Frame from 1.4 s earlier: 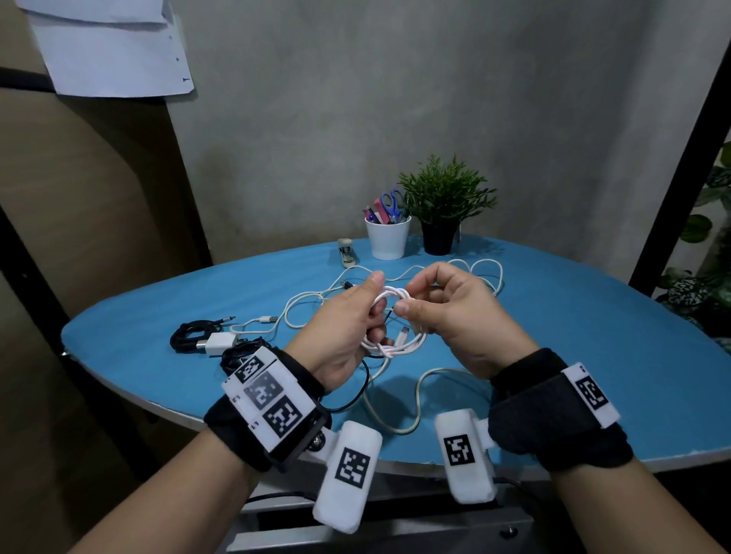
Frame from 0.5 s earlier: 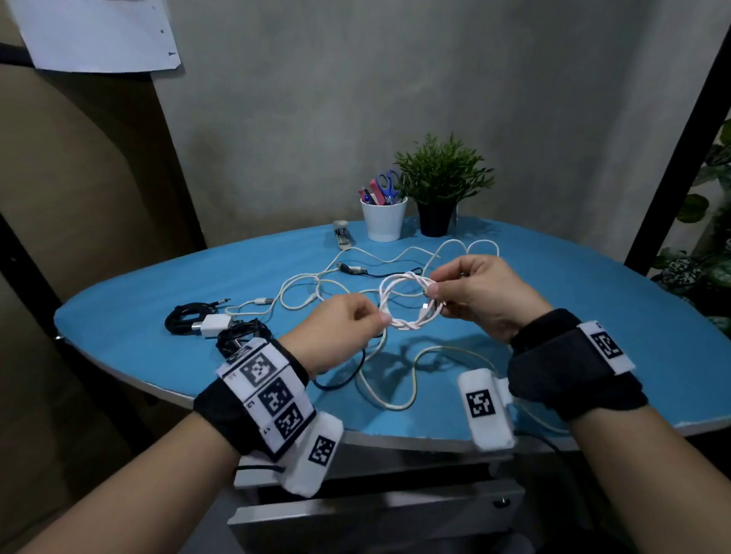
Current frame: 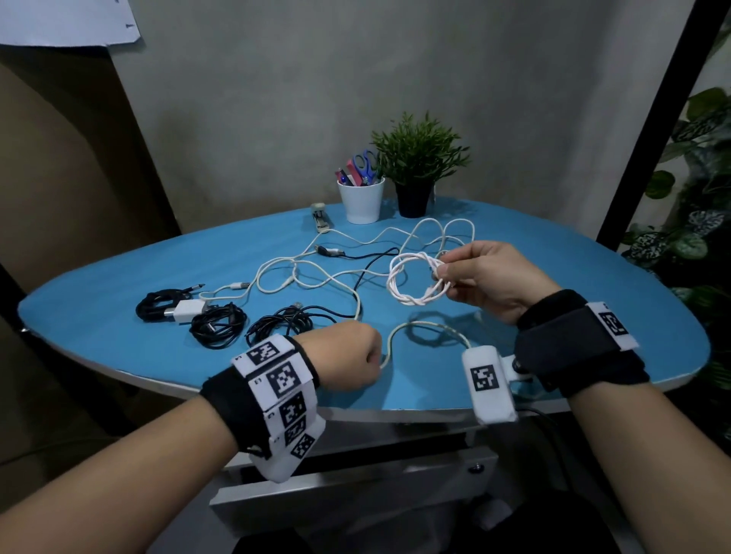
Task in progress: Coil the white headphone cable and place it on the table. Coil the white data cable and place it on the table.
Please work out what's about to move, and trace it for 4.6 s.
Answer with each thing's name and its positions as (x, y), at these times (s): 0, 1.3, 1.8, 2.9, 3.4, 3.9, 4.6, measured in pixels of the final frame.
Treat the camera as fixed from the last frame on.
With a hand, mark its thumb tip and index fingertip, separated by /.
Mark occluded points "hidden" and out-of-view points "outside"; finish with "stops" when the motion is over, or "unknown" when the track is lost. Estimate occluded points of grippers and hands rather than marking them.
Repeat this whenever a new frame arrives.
white headphone cable: (418, 279) (366, 333) stops
off-white USB data cable: (363, 326) (340, 133) (324, 183) (351, 190) (398, 265) (361, 199) (401, 252)
left hand: (373, 361)/(367, 370) (297, 181)/(306, 182) (274, 228)/(277, 216) (326, 226)/(325, 245) (390, 285)/(372, 291) (336, 171)/(345, 180) (381, 304)/(377, 315)
right hand: (437, 273)/(445, 261) (376, 234)/(365, 235) (419, 197)/(417, 215) (410, 216)/(412, 240) (420, 210)/(409, 216) (378, 212)/(359, 234) (463, 180)/(450, 176)

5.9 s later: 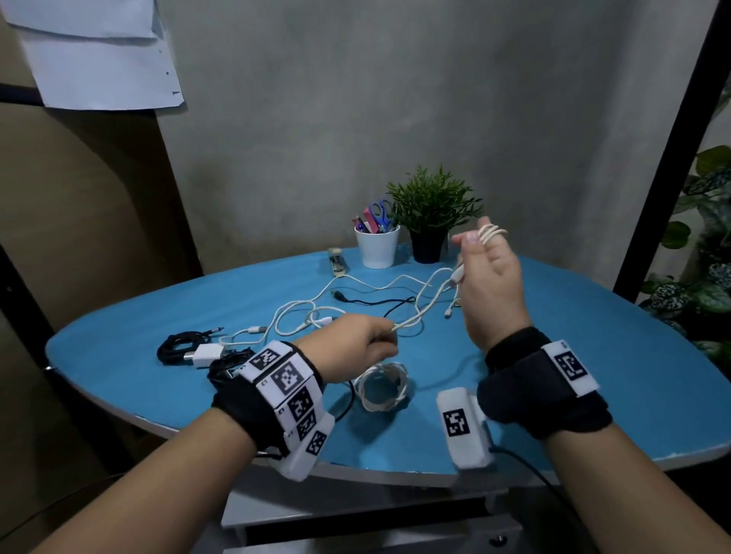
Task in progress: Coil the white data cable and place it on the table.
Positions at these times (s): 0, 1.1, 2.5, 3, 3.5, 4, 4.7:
off-white USB data cable: (440, 291) (457, 272) (388, 322) (393, 318) (389, 325) (387, 315) (398, 318)
left hand: (394, 345)/(392, 352) (370, 319)/(401, 320) (381, 277)/(386, 310) (363, 296)/(377, 312) (353, 303)/(366, 309) (385, 313)/(384, 303) (392, 359)/(389, 344)
right hand: (470, 234)/(452, 240) (493, 221)/(473, 248) (397, 304)/(381, 310) (405, 293)/(396, 314) (396, 303)/(390, 323) (408, 303)/(402, 315) (414, 283)/(397, 285)

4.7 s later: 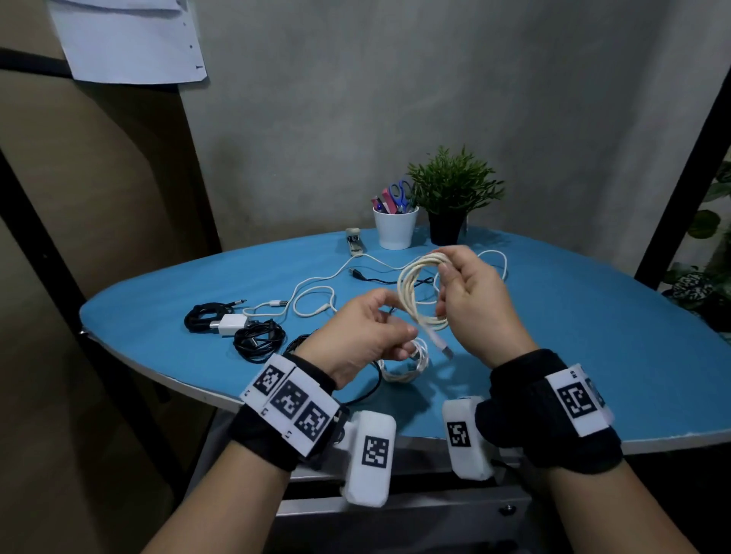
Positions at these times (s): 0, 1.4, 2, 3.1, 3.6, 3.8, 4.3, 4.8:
off-white USB data cable: (423, 291) (425, 287) (428, 277) (421, 292) (421, 299) (420, 301) (416, 299) (416, 291)
left hand: (415, 330)/(412, 315) (390, 290)/(383, 297) (410, 304)/(403, 288) (422, 313)/(424, 303) (428, 311)/(439, 301) (430, 320)/(436, 312) (414, 319)/(413, 310) (422, 316)/(398, 283)
right hand: (439, 258)/(423, 258) (446, 260)/(435, 268) (449, 251)/(438, 272) (439, 266)/(432, 285) (430, 272)/(428, 295) (430, 272)/(429, 295) (432, 270)/(429, 293) (428, 264)/(428, 287)

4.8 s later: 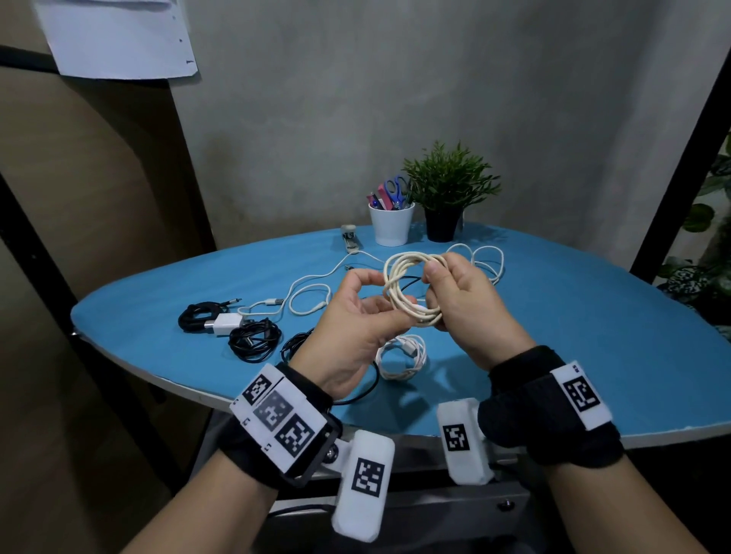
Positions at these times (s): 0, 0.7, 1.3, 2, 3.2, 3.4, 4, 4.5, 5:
off-white USB data cable: (413, 288) (411, 289) (409, 291) (408, 280) (398, 295) (405, 296) (408, 315) (398, 323) (394, 300)
left hand: (419, 313)/(395, 280) (412, 309)/(413, 296) (410, 303)/(414, 312) (421, 296)/(422, 300) (394, 315)/(388, 310) (400, 313)/(406, 305) (393, 270)/(383, 319) (384, 277)/(374, 322) (378, 255)/(378, 303)
right hand: (425, 261)/(425, 284) (424, 263)/(422, 284) (420, 265)/(425, 285) (426, 253)/(429, 262) (412, 271)/(414, 290) (420, 268)/(419, 285) (425, 267)/(413, 290) (422, 296)/(407, 299) (422, 287)/(420, 299)

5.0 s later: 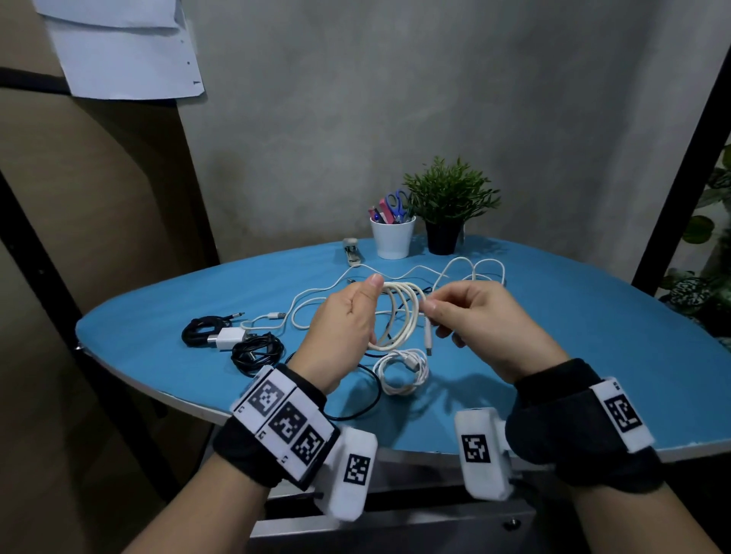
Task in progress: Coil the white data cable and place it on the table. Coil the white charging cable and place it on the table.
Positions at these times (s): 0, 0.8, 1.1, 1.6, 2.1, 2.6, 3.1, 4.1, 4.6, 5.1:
off-white USB data cable: (395, 315) (399, 323) (404, 315) (391, 315) (400, 307) (420, 319) (455, 360) (461, 357) stops
white charging cable: (471, 267) (471, 267) (471, 267) (471, 267) (471, 267) (471, 267) (471, 267) (439, 234) (445, 232) (492, 291)
left hand: (380, 271)/(380, 319) (379, 280)/(386, 325) (377, 271)/(383, 312) (374, 269)/(373, 307) (387, 293)/(398, 309) (398, 315)/(392, 309) (380, 315)/(368, 317) (392, 224)/(400, 244) (348, 220)/(362, 212) (427, 342)/(417, 351)
right hand: (423, 302)/(422, 314) (405, 308)/(414, 312) (408, 307)/(417, 291) (404, 311)/(399, 325) (417, 298)/(415, 317) (430, 311)/(438, 324) (455, 339)/(465, 347) (444, 269)/(443, 251) (470, 258)/(470, 271) (558, 208)/(530, 224)

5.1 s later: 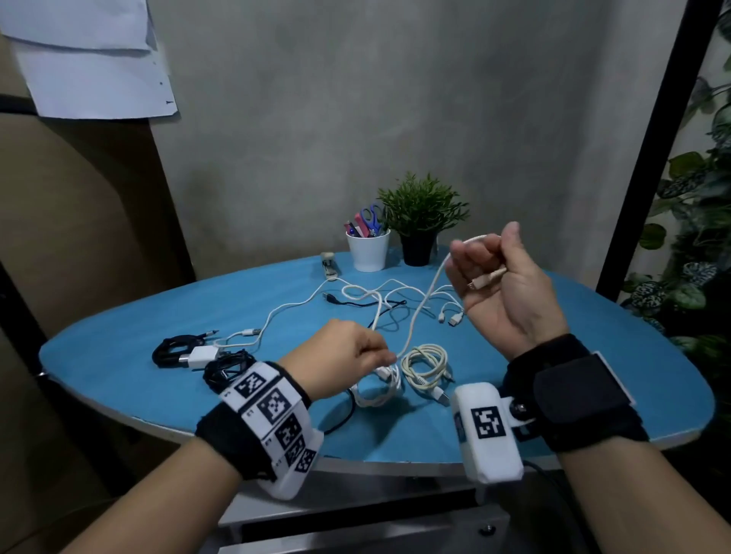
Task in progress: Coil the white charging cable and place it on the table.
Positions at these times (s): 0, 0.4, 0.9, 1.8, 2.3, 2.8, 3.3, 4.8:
white charging cable: (423, 305) (398, 311) (396, 258) (388, 292) (449, 273) (416, 282) (401, 268) (373, 307)
left hand: (395, 353)/(387, 362) (370, 315)/(364, 320) (350, 293)/(340, 307) (350, 262)/(348, 266) (373, 340)/(391, 346) (390, 292)/(394, 289) (378, 289)/(373, 294) (391, 298)/(403, 313)
right hand: (509, 223)/(483, 238) (424, 281)/(410, 287) (446, 254)/(452, 304) (385, 312)/(415, 343) (488, 229)/(478, 243) (415, 282)/(411, 307) (433, 245)/(440, 286) (410, 276)/(410, 313)

